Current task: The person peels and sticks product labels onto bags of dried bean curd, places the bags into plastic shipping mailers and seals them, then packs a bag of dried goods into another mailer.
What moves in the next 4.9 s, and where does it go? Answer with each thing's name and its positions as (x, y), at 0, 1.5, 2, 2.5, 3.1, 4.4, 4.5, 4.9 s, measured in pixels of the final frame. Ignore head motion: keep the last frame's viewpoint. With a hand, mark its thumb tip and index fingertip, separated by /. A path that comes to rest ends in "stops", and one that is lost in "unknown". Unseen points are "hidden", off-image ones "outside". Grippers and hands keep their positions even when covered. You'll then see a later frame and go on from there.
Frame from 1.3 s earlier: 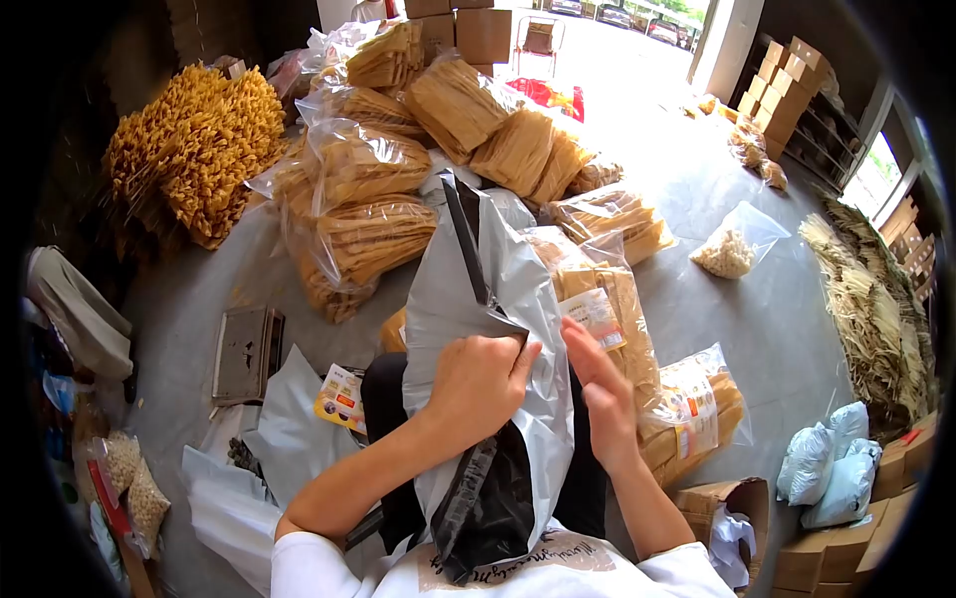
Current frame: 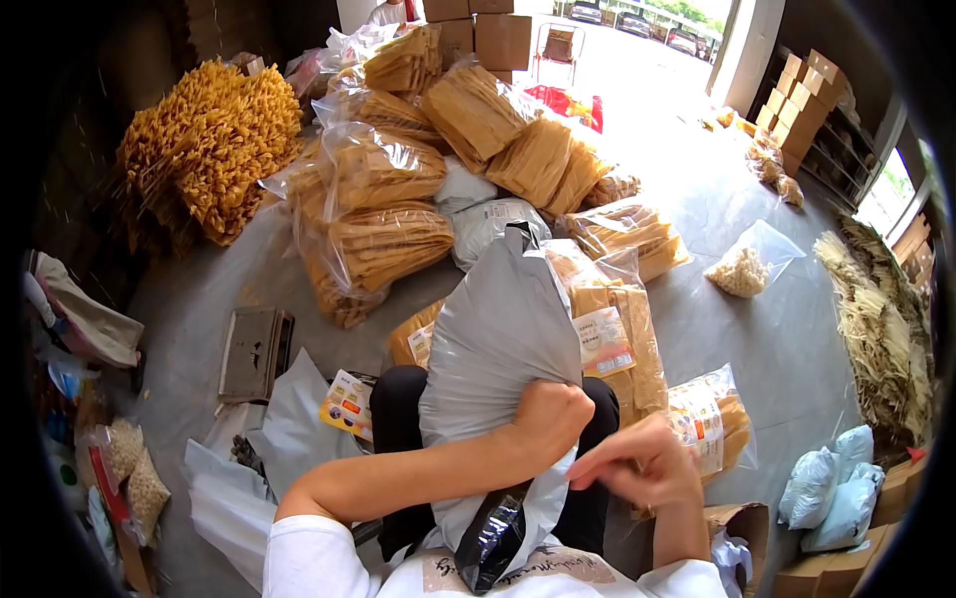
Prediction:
filled gray plastic mailer: (497, 374) (505, 369) (503, 372) (504, 379) (511, 394) (499, 418) (494, 411) (481, 412)
left hand: (565, 419)/(566, 419) (562, 420)/(562, 420) (566, 423)/(564, 419) (560, 422)/(560, 422) (571, 430)/(569, 430) (517, 526)/(491, 531) (521, 524)/(509, 526) (522, 522)/(517, 518)
right hand: (609, 472)/(581, 468) (564, 220)/(559, 233) (637, 252)/(624, 265) (584, 276)/(594, 262) (559, 301)/(558, 314) (480, 554)/(471, 532) (461, 532)/(463, 521) (485, 544)/(484, 536)

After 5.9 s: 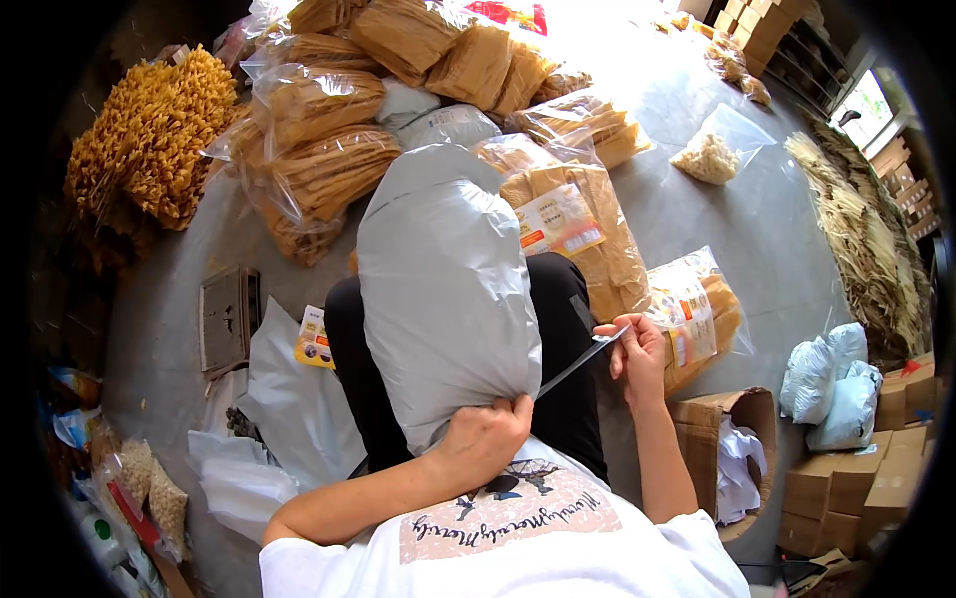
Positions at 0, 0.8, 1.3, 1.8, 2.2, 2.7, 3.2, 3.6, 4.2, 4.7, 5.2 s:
filled gray plastic mailer: (448, 296) (435, 283) (430, 297) (432, 291) (443, 287) (455, 317) (478, 317) (457, 250) (338, 160) (346, 173) (346, 173)
labeled clear bag of dried bean curd: (363, 246) (363, 246) (363, 246) (363, 246) (363, 246) (363, 246) (363, 246) (363, 246) (393, 257) (425, 281) (430, 283)
thin adhesive liner strip: (580, 362) (576, 297) (549, 309) (534, 327) (559, 325) (567, 289) hidden hidden hidden hidden hidden
left hand: (513, 417)/(508, 420) (546, 381)/(549, 319) (501, 428)/(537, 395) (518, 458)/(519, 442) (510, 399)/(531, 354) (361, 346)/(360, 313) (375, 342)/(406, 324) (307, 264)/(339, 252) (293, 161)/(287, 145) (466, 381)/(430, 392) (447, 374)/(453, 374)
right hand: (622, 322)/(616, 320) (608, 322)/(604, 314) (550, 338)/(546, 324) (532, 349)/(524, 328) (591, 330)/(582, 316) (522, 340)/(540, 288) (543, 322)/(512, 317) (471, 306)/(453, 300) (407, 202)/(412, 190) (503, 302)/(503, 304) (505, 347)/(513, 335)

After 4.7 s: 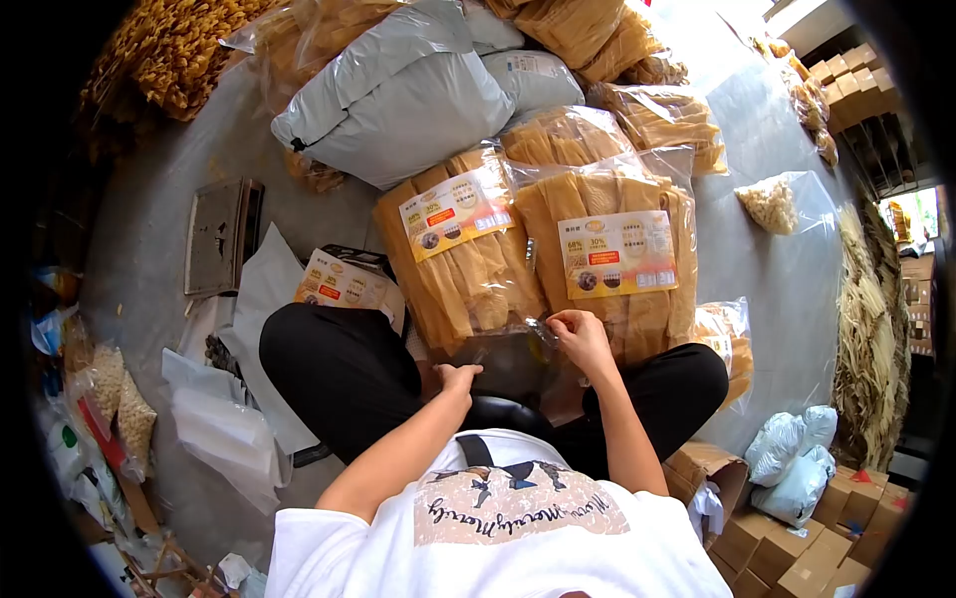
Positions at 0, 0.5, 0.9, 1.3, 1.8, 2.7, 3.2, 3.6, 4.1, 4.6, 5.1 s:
labeled clear bag of dried bean curd: (463, 254) (465, 252) (464, 255) (501, 305) (502, 211) (545, 390) (571, 541) stops
gray plastic mailer with black lining: (261, 306) (261, 306) (261, 306) (261, 306) (261, 306) (261, 306) (305, 346) (303, 347) (242, 355) (283, 174) (563, 80)
left hand: (478, 367)/(434, 364) (456, 349)/(462, 349) (456, 343)/(459, 346) (423, 272)/(420, 289) (182, 52)/(181, 67) (334, 400)/(344, 396) (353, 401)/(355, 404) (343, 393)/(348, 396) (237, 426)/(231, 410) (208, 402)/(175, 381) (272, 105)/(276, 59)
right hand: (554, 321)/(552, 320) (533, 353)/(544, 340) (532, 358)/(556, 315) (595, 311)/(590, 307) (775, 126)/(748, 119) (626, 553)/(609, 522) (795, 531)/(781, 521) (304, 516)/(263, 489) (279, 412)/(257, 385) (197, 51)/(200, 36) unknown

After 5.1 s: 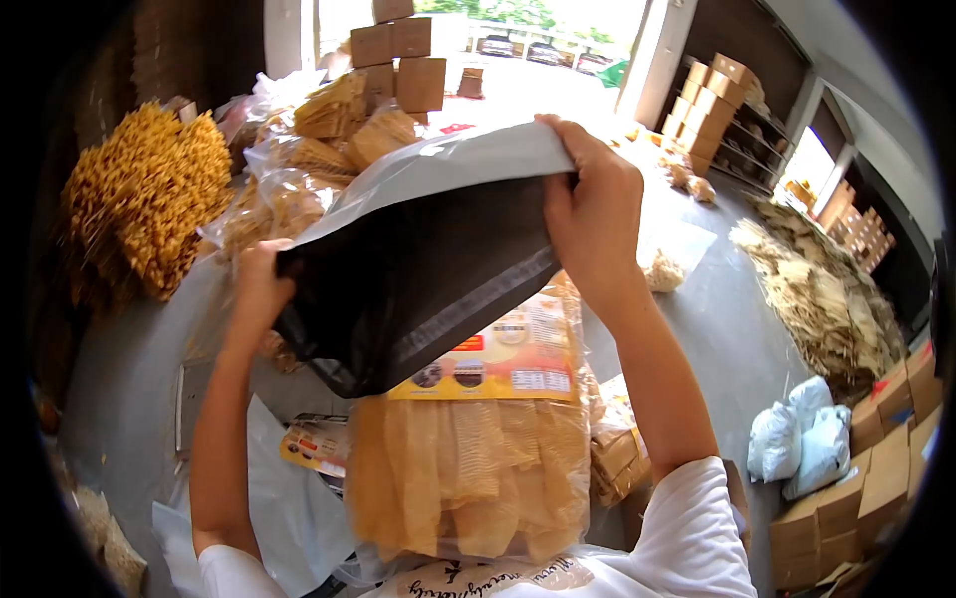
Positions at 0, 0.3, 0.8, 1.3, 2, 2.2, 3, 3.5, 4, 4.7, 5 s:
gray plastic mailer with black lining: (426, 247) (451, 328) (488, 343) (459, 351) (471, 342) (473, 335) (476, 220) (477, 268) (478, 253) (485, 269) (482, 270)
left hand: (289, 269)/(290, 247) (303, 237)/(330, 215) (387, 250)/(415, 227) (333, 260)/(362, 243) (350, 269)/(384, 245) (330, 267)/(353, 251) (320, 225)/(327, 216) (372, 292)/(371, 282) (360, 268)/(368, 285) (388, 297)/(374, 301) (379, 309)/(375, 308)
right hand: (554, 165)/(546, 125) (649, 363)/(645, 344) (725, 525)/(732, 518) (726, 488)/(730, 471) (699, 388)/(711, 365) (616, 321)/(602, 324) (622, 230)/(613, 215) (576, 285)/(575, 279) (601, 274)/(597, 262) (610, 287)/(610, 271) (599, 291)/(602, 268)

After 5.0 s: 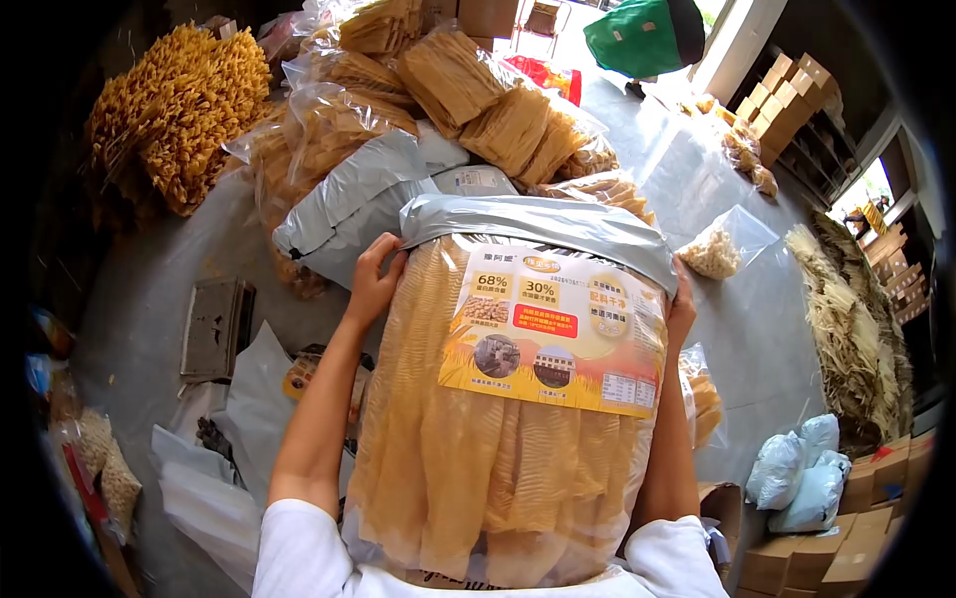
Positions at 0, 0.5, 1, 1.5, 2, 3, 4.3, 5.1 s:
labeled clear bag of dried bean curd: (508, 404) (508, 404) (508, 404) (508, 404) (508, 404) (436, 522) (413, 415) (426, 405)
gray plastic mailer with black lining: (538, 227) (533, 233) (530, 314) (518, 313) (508, 312) (428, 397) (449, 390) (446, 383)
left hand: (406, 254)/(401, 252) (390, 281)/(392, 289) (369, 408)/(372, 415) (364, 402)/(363, 397) (351, 407)/(351, 406) (330, 475)/(317, 478) (417, 291)/(424, 284) (439, 292)/(447, 283)
right hand: (667, 280)/(676, 255) (654, 353)/(656, 340) (637, 462)/(630, 453) (637, 448)/(643, 426) (630, 438)/(633, 429) (573, 457)/(567, 477) (482, 504)/(501, 521) (404, 356)/(408, 325)

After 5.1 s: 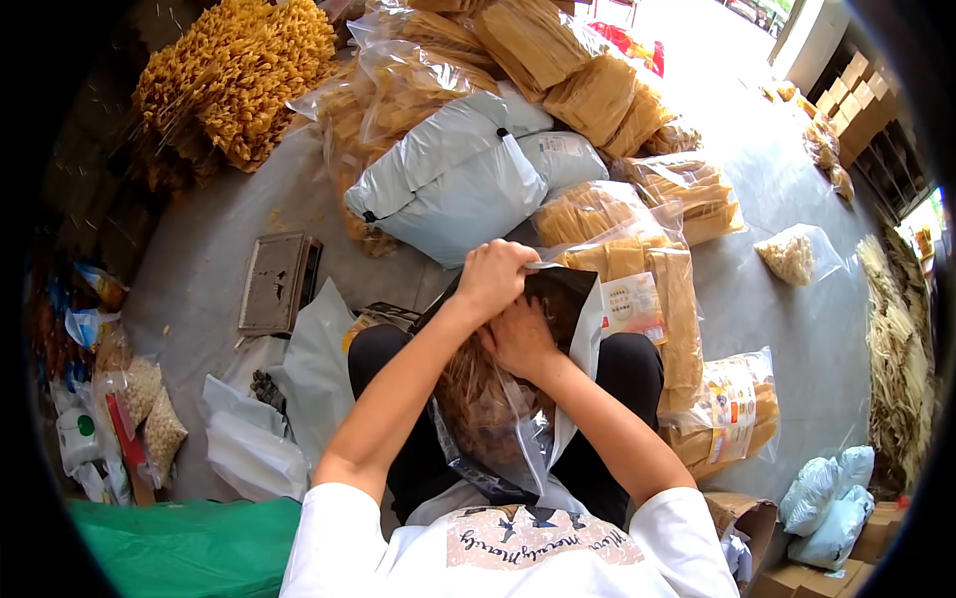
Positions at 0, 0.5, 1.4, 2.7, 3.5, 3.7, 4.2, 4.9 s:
labeled clear bag of dried bean curd: (500, 389) (508, 389) (511, 355) (512, 365) (511, 379) (511, 377) (510, 390) (502, 367)
gray plastic mailer with black lining: (523, 366) (527, 364) (518, 361) (519, 365) (509, 355) (508, 353) (513, 366) (506, 361)
left hand: (525, 269)/(534, 260) (529, 259)/(537, 254) (539, 473)/(560, 450) (532, 342)/(505, 266) (531, 355)/(509, 266) (533, 355)/(507, 273) (539, 340)/(530, 282) (509, 362)/(507, 365)
right hand: (481, 331)/(487, 299) (495, 317)/(494, 291) (580, 474)/(574, 466) (541, 466)/(541, 460) (507, 240)/(506, 232) (500, 240)/(502, 231) (502, 263)/(502, 248) (516, 372)/(514, 370)

